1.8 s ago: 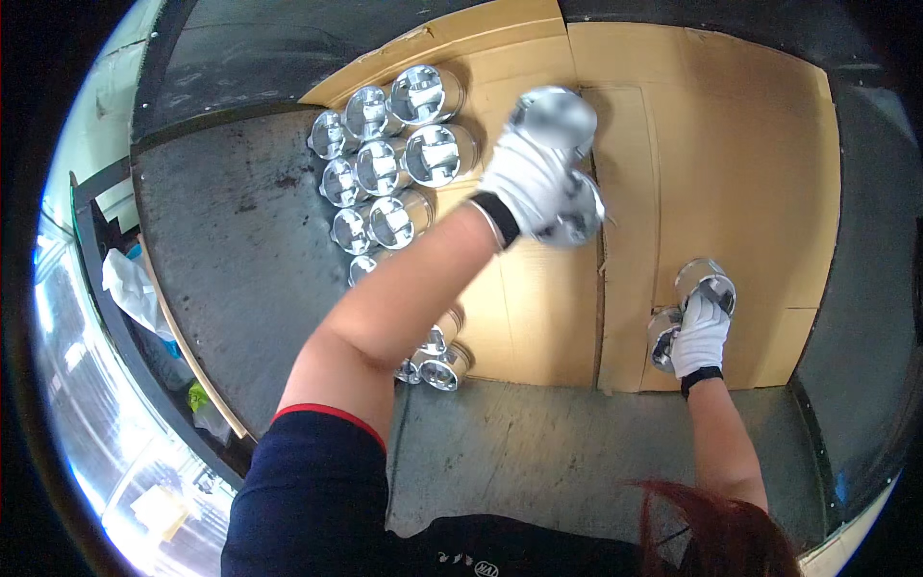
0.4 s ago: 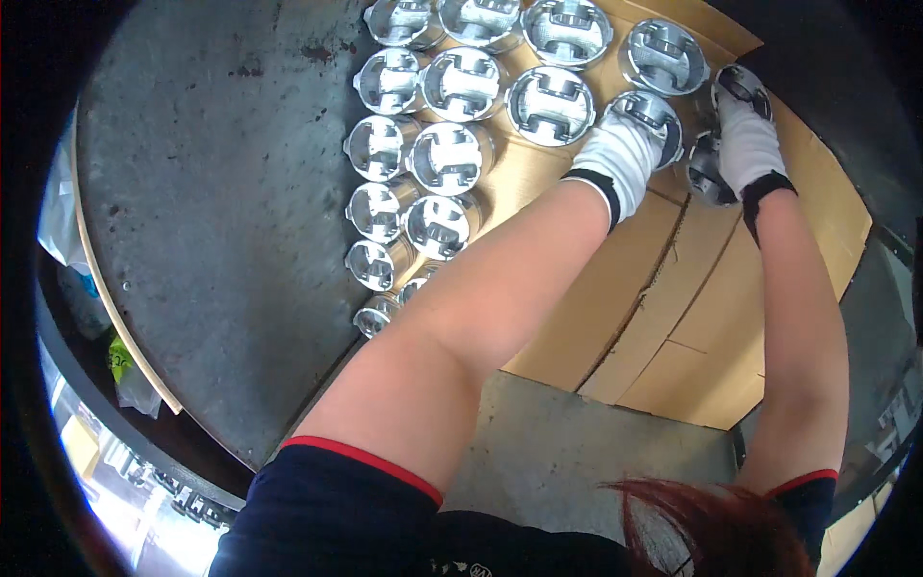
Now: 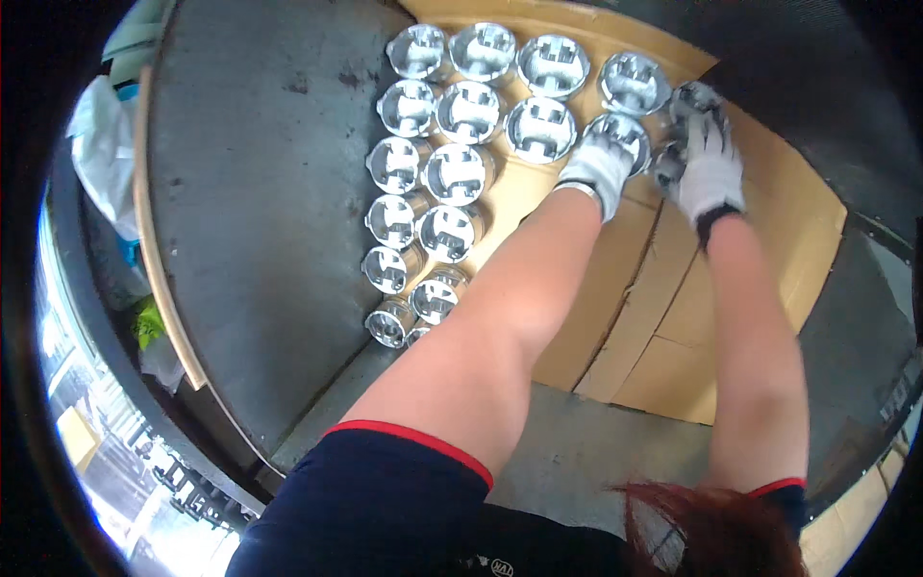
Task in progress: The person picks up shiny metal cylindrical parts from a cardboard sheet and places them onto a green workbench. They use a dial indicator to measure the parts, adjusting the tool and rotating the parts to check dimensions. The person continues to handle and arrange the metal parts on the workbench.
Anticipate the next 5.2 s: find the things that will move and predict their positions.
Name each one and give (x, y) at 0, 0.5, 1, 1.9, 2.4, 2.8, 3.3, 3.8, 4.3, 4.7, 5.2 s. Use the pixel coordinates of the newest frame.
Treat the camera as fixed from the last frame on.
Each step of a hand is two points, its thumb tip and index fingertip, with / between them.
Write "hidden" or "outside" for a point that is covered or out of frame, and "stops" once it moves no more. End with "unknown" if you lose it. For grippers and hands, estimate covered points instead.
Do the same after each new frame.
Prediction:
bunch of shiny metal pistons: hidden hidden (115, 405) (138, 359) (138, 361) (134, 367) (132, 397) outside (753, 281) (735, 274) (750, 247)
bunch of shiny metal pistons: hidden hidden (124, 370) (129, 368) (136, 383) (142, 368) outside (812, 460) (789, 333) (764, 324) (762, 327)
shiny metal piston: hidden hidden (118, 405) (131, 374) (132, 375) (126, 379) (210, 384) (550, 346) (784, 275) (757, 265) (768, 274)
shiny metal piston: hidden hidden (159, 373) (167, 412) (112, 355) (114, 343) outside (829, 458) (802, 355) (779, 355) (775, 358)
left hand: (614, 170)/(621, 148) (296, 441)/(262, 401) (141, 418)/(133, 406) (150, 367)/(127, 330) (149, 368)/(127, 333) (150, 379)/(124, 334) (136, 395)/(120, 367) outside (744, 287)/(757, 267) (725, 277)/(744, 257) (739, 265)/(746, 212)
right hand: (683, 163)/(696, 109) (661, 444)/(676, 411) (522, 544)/(493, 525) (145, 403)/(135, 391) (131, 393)/(114, 370) (130, 382)/(125, 361) outside (807, 459)/(829, 433) (781, 344)/(801, 318) (758, 334)/(775, 320) (755, 338)/(773, 321)

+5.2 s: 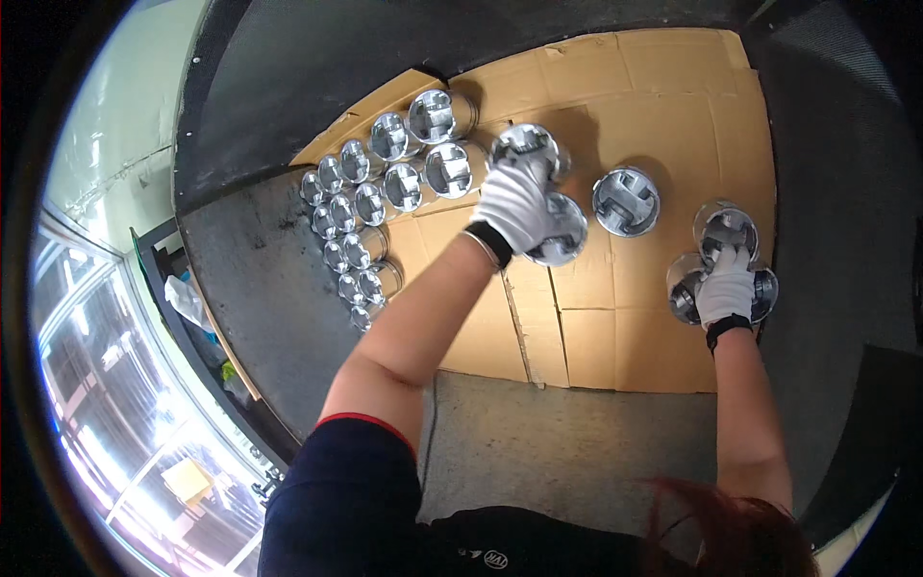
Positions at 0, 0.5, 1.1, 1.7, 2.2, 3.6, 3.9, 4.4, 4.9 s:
bunch of shiny metal pistons: (539, 195) (496, 116) (504, 120) (498, 127) stops
bunch of shiny metal pistons: (711, 261) (710, 263) (711, 268) (598, 90) (589, 98) (568, 107) stops
shiny metal piston: (626, 201) (626, 201) (626, 201) (626, 201) (626, 201) (635, 204) (650, 200) (671, 131) (649, 130)
shiny metal piston: (756, 293) (756, 294) (756, 291) (742, 289) (742, 289) (685, 158) (675, 132) (655, 61) (630, 63)
left hand: (568, 214)/(549, 157) (492, 127)/(488, 76) (517, 179)/(518, 155) (500, 268)/(462, 242) (497, 270)/(462, 246) (494, 278)/(449, 247) unknown
right hand: (710, 278)/(727, 247) (710, 279)/(727, 244) (711, 285)/(730, 253) (630, 101)/(612, 52) (604, 110)/(599, 64) (642, 187)/(681, 160) (661, 178)/(676, 140) (670, 109)/(662, 59) (701, 312)/(725, 265)

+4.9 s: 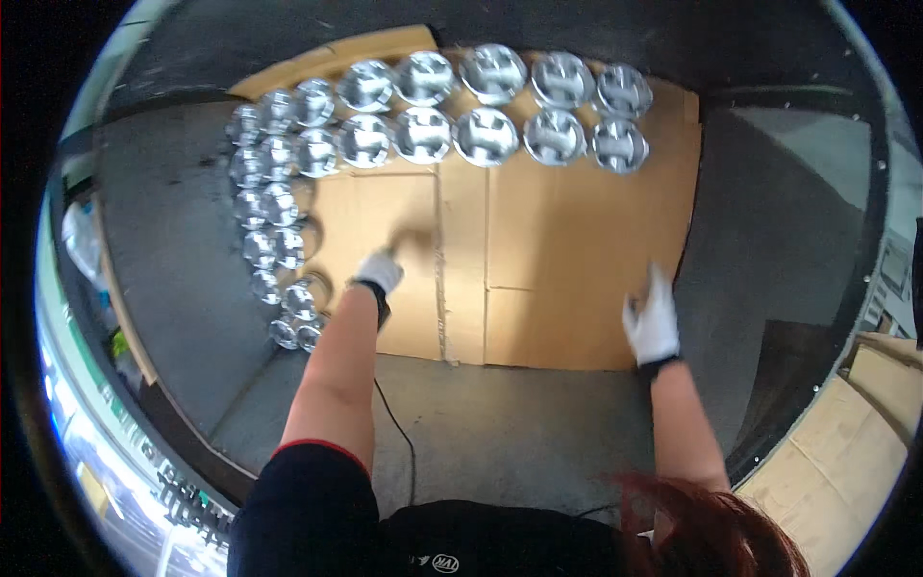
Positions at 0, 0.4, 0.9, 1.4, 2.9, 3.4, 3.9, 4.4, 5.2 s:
pair of shiny metal pistons: hidden hidden hidden hidden (162, 438) (169, 431) (233, 477) (571, 304) (614, 238)
pair of shiny metal pistons: hidden hidden hidden hidden (141, 437) (242, 554) (706, 363) (712, 214) (695, 148)
left hand: (397, 269)/(394, 260) (371, 388)/(370, 362) (301, 476)/(295, 459) (284, 506)/(276, 490) (158, 433)/(145, 422) (156, 419)/(156, 414) (235, 476)/(224, 445) (579, 301)/(585, 278) (613, 257)/(620, 224)
right hand: (631, 299)/(657, 263) (635, 442)/(659, 414) (636, 470)/(661, 453) (592, 514)/(610, 503) (143, 423)/(141, 411) (287, 546)/(262, 527) (722, 336)/(715, 316) (715, 184)/(693, 181) (704, 147)/(702, 124)

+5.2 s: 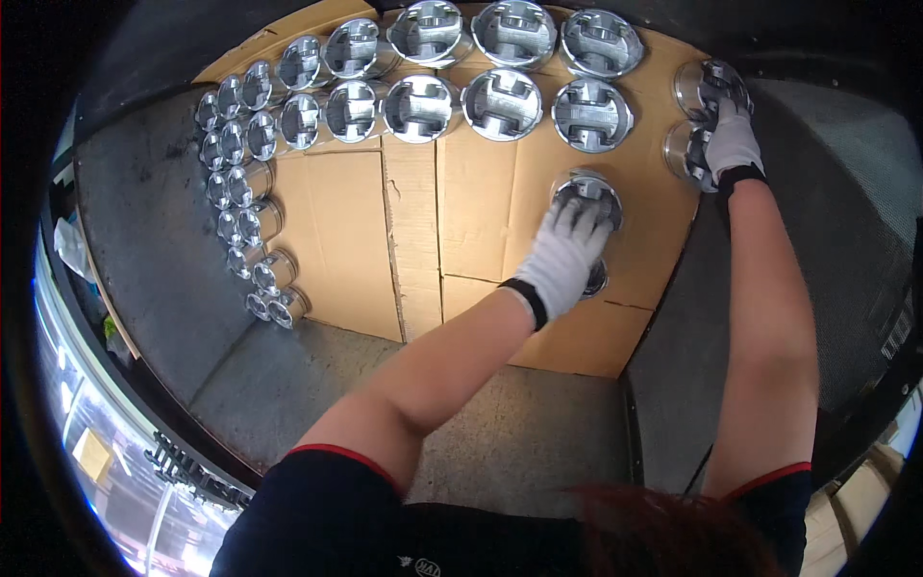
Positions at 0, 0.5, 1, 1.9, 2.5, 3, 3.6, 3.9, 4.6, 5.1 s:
shiny metal piston: (591, 114) (597, 116) (610, 128) (587, 127) stops
shiny metal piston: (600, 45) (602, 44) (619, 50) (592, 54) stops
pair of shiny metal pistons: (584, 231) (582, 235) (582, 235) (587, 239) (637, 199) (662, 115) (666, 100) (662, 105) (670, 126) (670, 126)
left hand: (583, 254)/(594, 213) (418, 218)/(365, 189) (412, 219)/(369, 193) (412, 213)/(363, 194) (408, 214)/(361, 196) (411, 215)/(361, 194) (414, 215)/(359, 192) (409, 217)/(362, 196) (255, 277)/(253, 244) unknown
right hand: (719, 123)/(719, 94) (615, 107)/(617, 50) (612, 112)/(622, 64) (595, 270)/(600, 230) (633, 214)/(646, 180) (661, 129)/(668, 89) (669, 109)/(674, 68) (667, 115)/(664, 63) (545, 457)/(585, 421) (594, 492)/(636, 465)

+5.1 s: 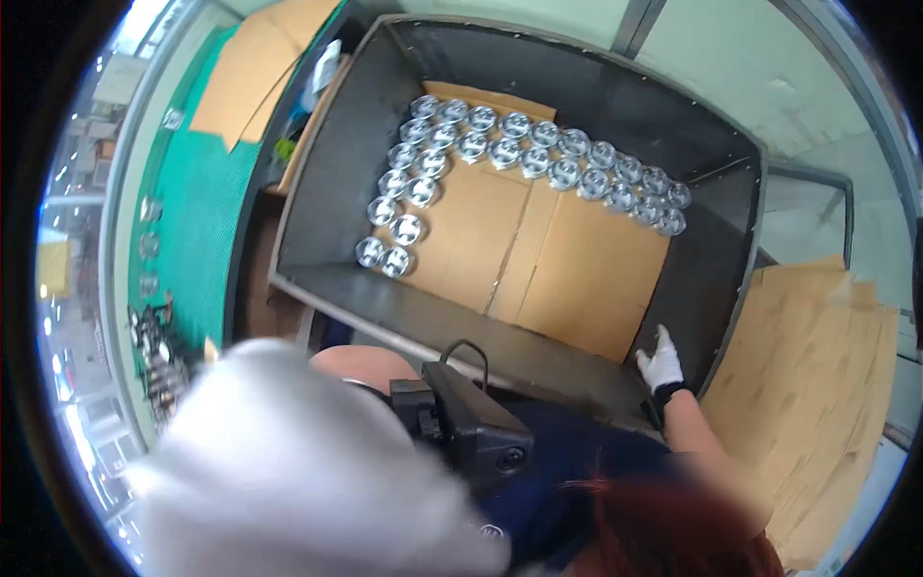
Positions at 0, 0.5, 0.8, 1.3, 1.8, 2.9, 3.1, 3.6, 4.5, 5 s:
shiny metal piston: hidden hidden hidden hidden hidden hidden hidden (201, 510) (196, 478) (197, 488)
left hand: (566, 548)/(632, 538) (402, 442)/(393, 428) (377, 442)/(374, 437) (351, 434)/(350, 430) (345, 420)/(343, 414) (330, 445)/(329, 440) (324, 448)/(326, 444) (259, 472)/(259, 471) (200, 465)/(201, 470) (201, 487)/(204, 485)
right hand: (640, 355)/(660, 329) (629, 403)/(636, 385) (615, 415)/(621, 413) (591, 402)/(599, 399) (585, 420)/(592, 415) (531, 395)/(533, 391) (492, 375)/(497, 369) (323, 316)/(324, 314) (189, 394)/(183, 387) (202, 411)/(191, 406)

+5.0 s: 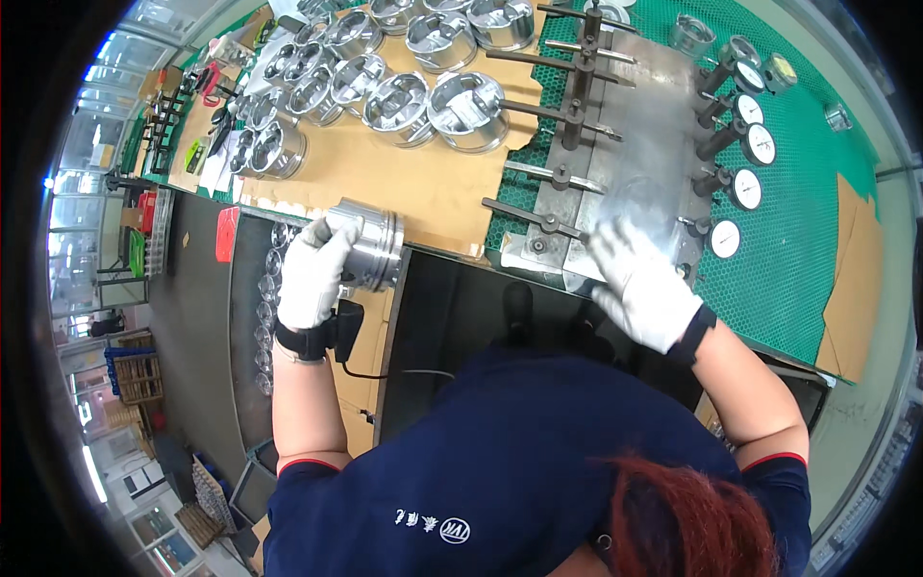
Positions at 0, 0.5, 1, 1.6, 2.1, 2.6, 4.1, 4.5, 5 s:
shiny metal piston: (363, 245) (672, 281) (673, 225) (665, 196) (664, 196) (661, 194) (735, 126) (765, 126) (765, 126)
shiny metal piston: (469, 111) (469, 111) (469, 111) (469, 111) (469, 111) (469, 111) (435, 158) (473, 192) (657, 233)
left hand: (353, 225)/(358, 222) (620, 274)/(629, 247) (621, 270)/(649, 218) (624, 235)/(641, 202) (631, 239)/(642, 201) (632, 237)/(641, 198) (447, 184)/(434, 142) (448, 160)/(453, 163) (592, 240)/(604, 200)
right hand: (604, 294)/(597, 245) (636, 341)/(681, 227) (643, 264)/(695, 197) (647, 286)/(665, 240) (647, 289)/(665, 241) (646, 287)/(666, 239) (747, 130)/(737, 138) (783, 229)/(772, 198) (639, 281)/(682, 182)

